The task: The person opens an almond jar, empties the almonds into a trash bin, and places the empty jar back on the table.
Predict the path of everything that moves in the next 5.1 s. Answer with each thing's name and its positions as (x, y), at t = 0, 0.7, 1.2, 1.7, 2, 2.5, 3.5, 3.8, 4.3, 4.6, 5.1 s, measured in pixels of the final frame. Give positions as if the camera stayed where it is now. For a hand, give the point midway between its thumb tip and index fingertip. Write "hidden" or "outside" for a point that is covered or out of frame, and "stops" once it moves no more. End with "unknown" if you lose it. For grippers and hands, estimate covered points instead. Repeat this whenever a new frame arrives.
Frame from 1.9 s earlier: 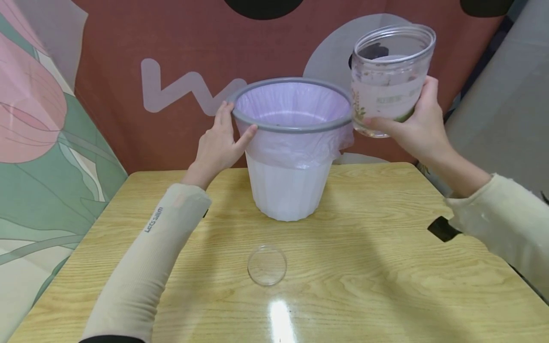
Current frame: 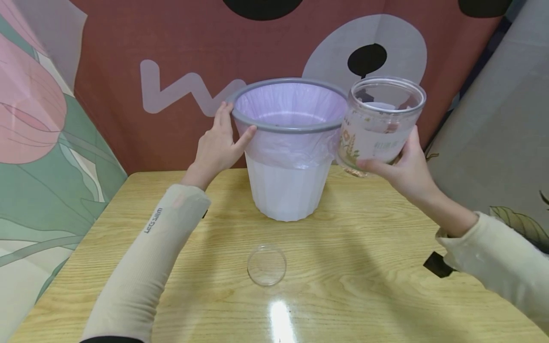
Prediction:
clear plastic almond jar: (378, 127) (371, 140) (362, 154) (355, 164) (351, 171) (348, 181) (341, 200) (337, 206) (332, 218) (333, 221) (333, 223)
right hand: (375, 139) (369, 151) (359, 165) (354, 174) (349, 180) (344, 192) (339, 210) (336, 216) (332, 227) stops

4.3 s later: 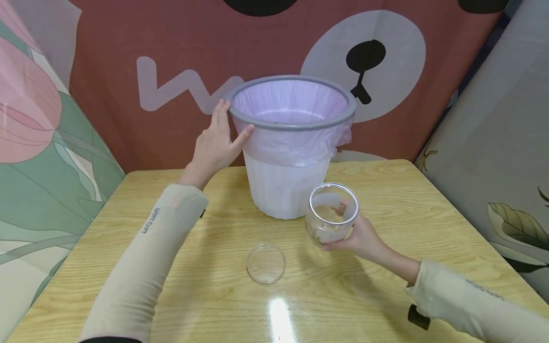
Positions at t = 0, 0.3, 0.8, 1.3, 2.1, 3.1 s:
clear plastic almond jar: (331, 216) (332, 219) (332, 221) (333, 222) (329, 234) (326, 239)
right hand: (330, 226) (330, 228) (331, 230) (331, 232) (329, 241) (326, 247)

